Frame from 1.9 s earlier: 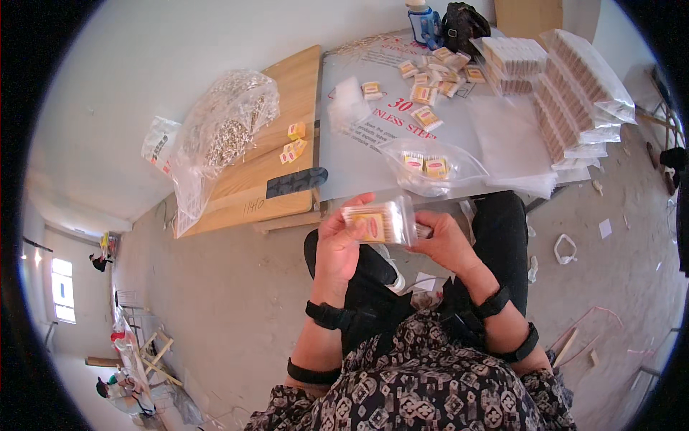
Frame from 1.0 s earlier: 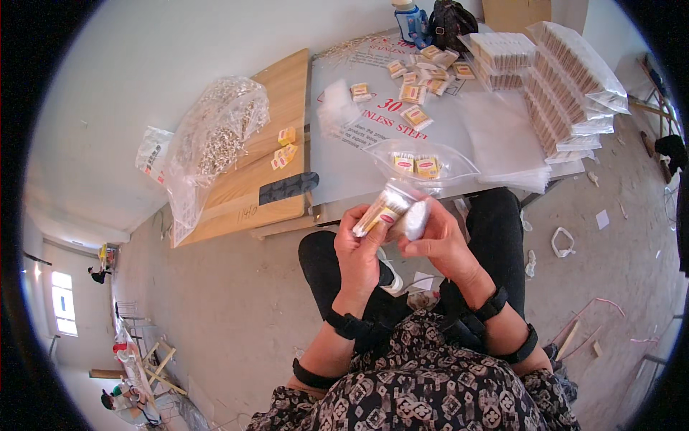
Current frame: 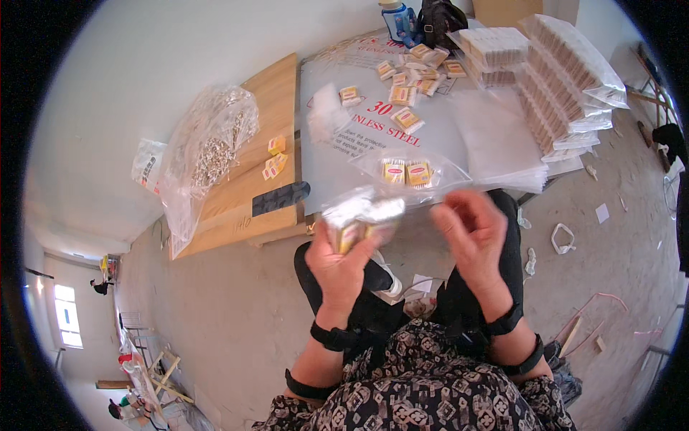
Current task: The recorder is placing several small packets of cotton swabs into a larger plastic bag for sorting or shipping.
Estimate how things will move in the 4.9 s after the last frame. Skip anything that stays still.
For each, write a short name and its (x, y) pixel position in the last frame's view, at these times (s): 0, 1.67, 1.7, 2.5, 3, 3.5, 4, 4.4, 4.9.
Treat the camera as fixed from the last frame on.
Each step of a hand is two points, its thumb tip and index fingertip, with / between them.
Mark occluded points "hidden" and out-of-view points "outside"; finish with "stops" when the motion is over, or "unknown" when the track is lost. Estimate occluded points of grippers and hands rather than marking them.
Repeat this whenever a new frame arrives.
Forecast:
large clear zip bag: (415, 172) (404, 186) (407, 185) (395, 179) (416, 173) (415, 174) (412, 176) (411, 174) (412, 158)
cotton swab packet: (347, 221) (399, 175) (400, 176) hidden hidden hidden hidden hidden hidden
left hand: (376, 233)/(353, 211) (395, 195)/(391, 188) (390, 202)/(385, 195) (374, 155)/(366, 156) (383, 155)/(374, 157) (380, 152)/(372, 154) (380, 143)/(369, 149) (386, 143)/(373, 149) (376, 121)/(366, 128)
right hand: (435, 214)/(447, 204) (425, 187)/(419, 158) (426, 185)/(420, 158) (419, 168)/(412, 164) (397, 176)/(401, 174) (408, 179)/(409, 167) (413, 196)/(400, 166) (404, 180)/(393, 159) (408, 178)/(412, 174)

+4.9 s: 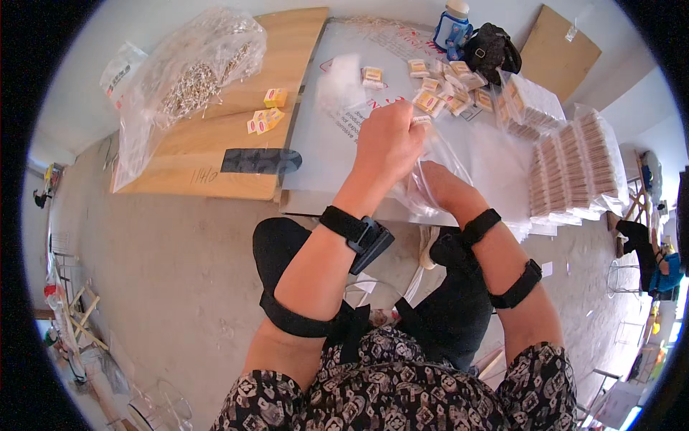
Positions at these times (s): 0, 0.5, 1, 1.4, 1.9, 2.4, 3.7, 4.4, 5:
large clear zip bag: (431, 175) (422, 175) (453, 189) (449, 169) (459, 185) stops
cotton swab packet: (425, 129) (425, 129) (425, 129) (416, 130) (430, 117) (522, 162) (483, 260) (479, 256) (485, 269)
cotton swab packet: (428, 103) (428, 103) (428, 103) (428, 103) (434, 109) (527, 157) (509, 255) (490, 247) (487, 251)
left hand: (421, 126)/(406, 127) (408, 130)/(391, 136) (404, 160)/(389, 166) (392, 155)/(380, 174) (378, 156)/(371, 163) (460, 185)/(498, 154) (460, 239)/(462, 202) (472, 239)/(462, 213) (468, 246)/(458, 197)
right hand: (410, 188)/(414, 185) (415, 186)/(409, 179) (472, 147)/(474, 150) (420, 138)/(427, 134) (437, 130)/(440, 125) (540, 171)/(518, 154) (505, 250)/(487, 253) (497, 252)/(478, 255) (471, 261)/(480, 261)

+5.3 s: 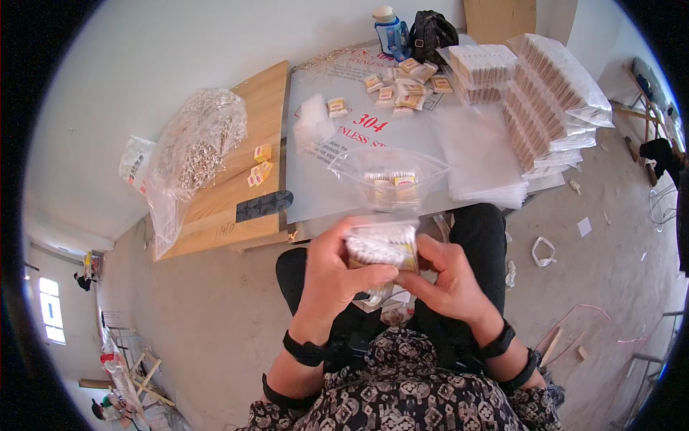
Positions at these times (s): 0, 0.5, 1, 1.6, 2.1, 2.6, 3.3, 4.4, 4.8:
large clear zip bag: (390, 178) (415, 181) (398, 194) (389, 191) (378, 186) (378, 187) (372, 189) (394, 168) (396, 166)
cotton swab packet: (374, 254) (405, 176) hidden hidden hidden hidden hidden hidden hidden
cotton swab packet: (396, 242) (413, 177) hidden hidden hidden hidden hidden hidden hidden
left hand: (390, 264)/(374, 221) (398, 187)/(391, 157) (399, 180)/(398, 169) (386, 179)/(373, 168) (347, 177)/(334, 163) (358, 159)/(352, 158) (351, 150)/(344, 153) (387, 176)/(381, 167) (385, 177)/(380, 176)
right hand: (404, 267)/(414, 258) (436, 151)/(443, 158) (415, 183)/(411, 164) (411, 204)/(409, 163) (413, 206)/(409, 165) (400, 175)/(396, 171) (392, 180)/(391, 179) (417, 172)/(410, 164) (409, 175)/(404, 162)

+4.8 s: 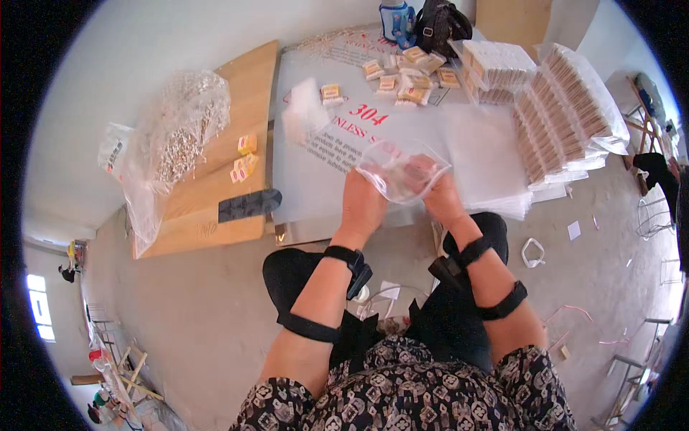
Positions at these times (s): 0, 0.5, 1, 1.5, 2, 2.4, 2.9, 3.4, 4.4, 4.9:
large clear zip bag: (404, 172) (410, 175) (410, 175) (410, 175) (410, 175) (410, 175) (410, 175) (410, 175) (410, 175) (420, 182)
cotton swab packet: hidden hidden hidden (387, 116) (380, 116) (375, 121) (357, 94) (371, 183) (407, 270) (421, 153)
cotton swab packet: hidden hidden hidden (400, 134) (396, 134) (393, 140) (455, 94) (467, 117) (421, 218) (429, 149)
cotton swab packet: hidden (421, 74) (411, 74) (417, 98) stops
left hand: (388, 180)/(382, 179) (360, 149)/(364, 124) (399, 108)/(394, 83) (375, 142)/(382, 129) (377, 125)/(379, 123) (369, 131)/(372, 131) (352, 107)/(354, 100) (353, 167)/(357, 147) (422, 225)/(410, 208) (400, 177)/(403, 152)
right hand: (414, 179)/(409, 164) (447, 157)/(445, 131) (409, 96)/(418, 73) (402, 149)/(396, 119) (395, 140)/(399, 115) (397, 152)/(385, 129) (447, 102)/(445, 95) (462, 129)/(450, 119) (428, 246)/(435, 194) (463, 151)/(470, 146)

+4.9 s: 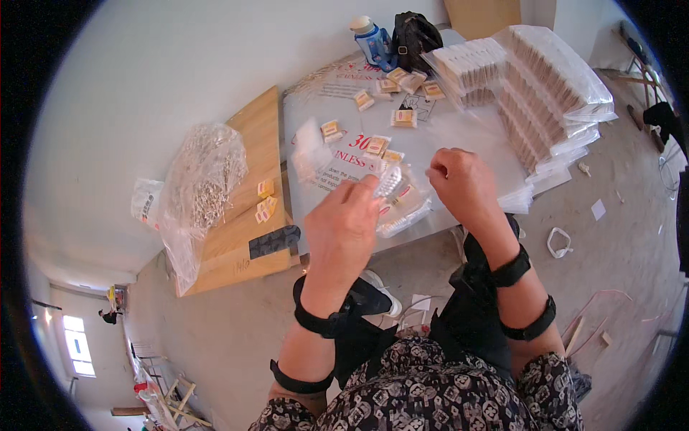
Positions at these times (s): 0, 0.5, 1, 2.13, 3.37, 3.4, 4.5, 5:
left hand: (371, 205)/(369, 184) (390, 193)/(383, 191) (387, 190)/(387, 178) (366, 192)/(364, 175) (397, 201)/(390, 182) (398, 202)/(392, 183) (398, 211)/(392, 195) (396, 206)/(394, 188)
right hand: (433, 166)/(440, 160) (409, 176)/(414, 177) (403, 194)/(399, 184) (392, 208)/(388, 204) (428, 192)/(417, 163) (428, 196)/(418, 165) (421, 220)/(408, 181) (422, 221)/(411, 176)

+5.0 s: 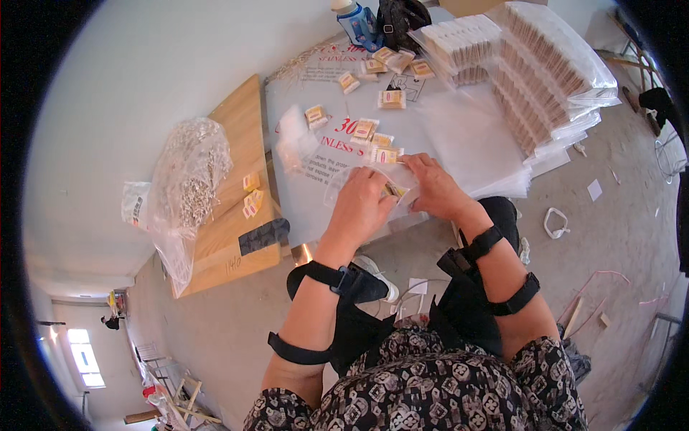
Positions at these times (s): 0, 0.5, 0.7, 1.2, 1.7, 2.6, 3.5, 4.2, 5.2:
large clear zip bag: (382, 192) (366, 189) (373, 196) (374, 193) (374, 193) (374, 193) (374, 193) (374, 193) (379, 196)
cotton swab packet: (364, 130) (364, 130) (364, 130) (364, 130) (365, 134) (284, 150) (347, 261) (302, 224) (375, 192)
cotton swab packet: (386, 156) (386, 156) (386, 156) (386, 156) (387, 164) (417, 126) (395, 185) (310, 182) hidden
left hand: (387, 195)/(384, 175) (402, 189)/(402, 173) (391, 194)/(394, 184) (341, 165)/(346, 174) (360, 142)/(353, 138) (297, 154)/(296, 135) (347, 270)/(344, 233) (304, 213)/(292, 195) (383, 195)/(384, 186)
right hand: (415, 208)/(402, 162) (386, 194)/(399, 165) (387, 177)/(395, 165) (433, 148)/(434, 154) (396, 164)/(399, 149) (431, 115)/(411, 114) (419, 183)/(409, 173) (415, 197)/(430, 181) (399, 179)/(406, 169)

